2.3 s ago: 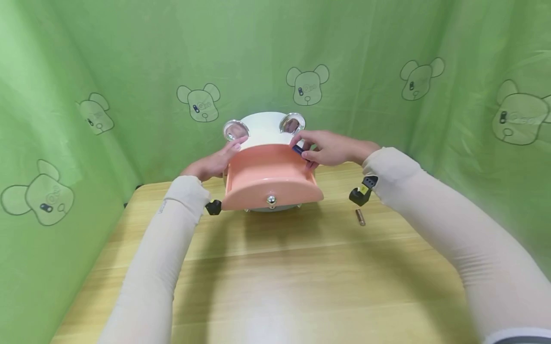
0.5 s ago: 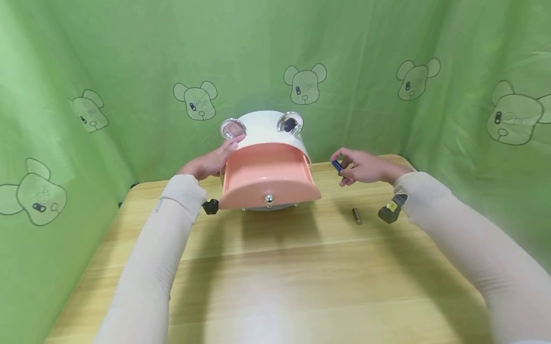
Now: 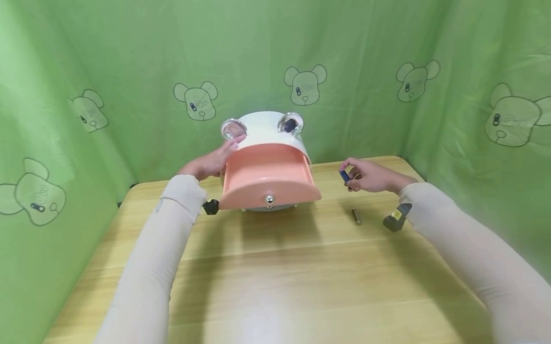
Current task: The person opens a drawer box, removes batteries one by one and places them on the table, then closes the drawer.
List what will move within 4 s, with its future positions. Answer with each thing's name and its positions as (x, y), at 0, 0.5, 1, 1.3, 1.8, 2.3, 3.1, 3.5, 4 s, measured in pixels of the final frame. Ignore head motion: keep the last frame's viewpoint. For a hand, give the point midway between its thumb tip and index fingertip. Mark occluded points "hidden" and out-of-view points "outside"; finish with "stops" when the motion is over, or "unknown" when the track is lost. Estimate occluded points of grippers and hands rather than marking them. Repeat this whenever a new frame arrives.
dark blue battery: (345, 177) (352, 183) (358, 191) (360, 197) (364, 204) (365, 209) (363, 214) stops
right hand: (356, 177) (363, 185) (368, 193) (371, 198) (375, 206) (375, 213) (371, 215) stops

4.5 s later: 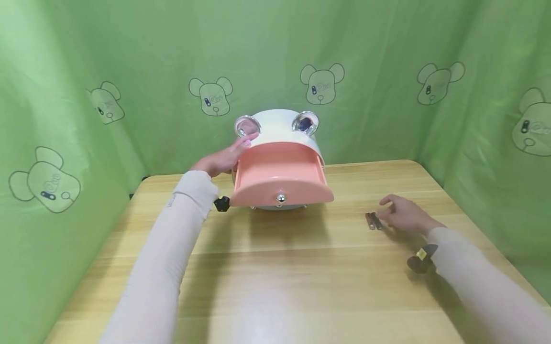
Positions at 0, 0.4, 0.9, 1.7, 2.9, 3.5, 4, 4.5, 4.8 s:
pink drawer with silver knob: (282, 184) (282, 184) (282, 184) (281, 185) (280, 175) (279, 170) (280, 168) (279, 165) (278, 163)
right hand: (388, 207) (368, 190) (349, 194) (294, 209) (290, 187) (290, 179) (289, 176) stops

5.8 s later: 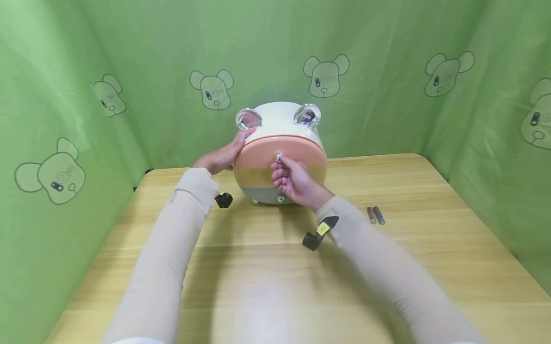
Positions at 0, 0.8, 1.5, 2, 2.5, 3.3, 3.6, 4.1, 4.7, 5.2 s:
yellow drawer with silver knob: (268, 179) (268, 179) (268, 179) (280, 179) (280, 178) (281, 181) (282, 185) (283, 188) (284, 192) (285, 195)
left hand: (263, 128) (264, 130) (266, 135) (273, 137) (281, 136) stops
right hand: (289, 160) (289, 157) (293, 170) (293, 181) (291, 177) (290, 184) (291, 190) (292, 198) (291, 204) (293, 208)

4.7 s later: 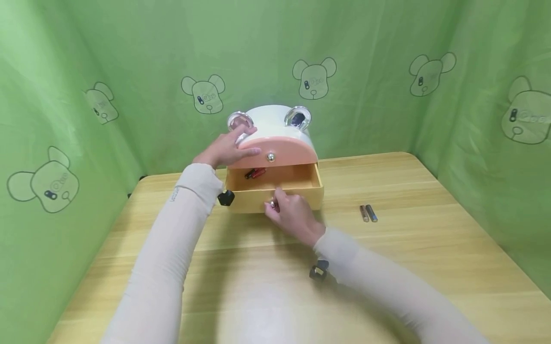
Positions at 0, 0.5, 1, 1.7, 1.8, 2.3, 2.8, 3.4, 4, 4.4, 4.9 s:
yellow drawer with silver knob: (274, 192) (276, 195) (277, 198) (276, 201) stops
right hand: (283, 204) (285, 208) (289, 213) (289, 218) (290, 217) (289, 219) (289, 219) (289, 221) (288, 215) (292, 196) (288, 182)

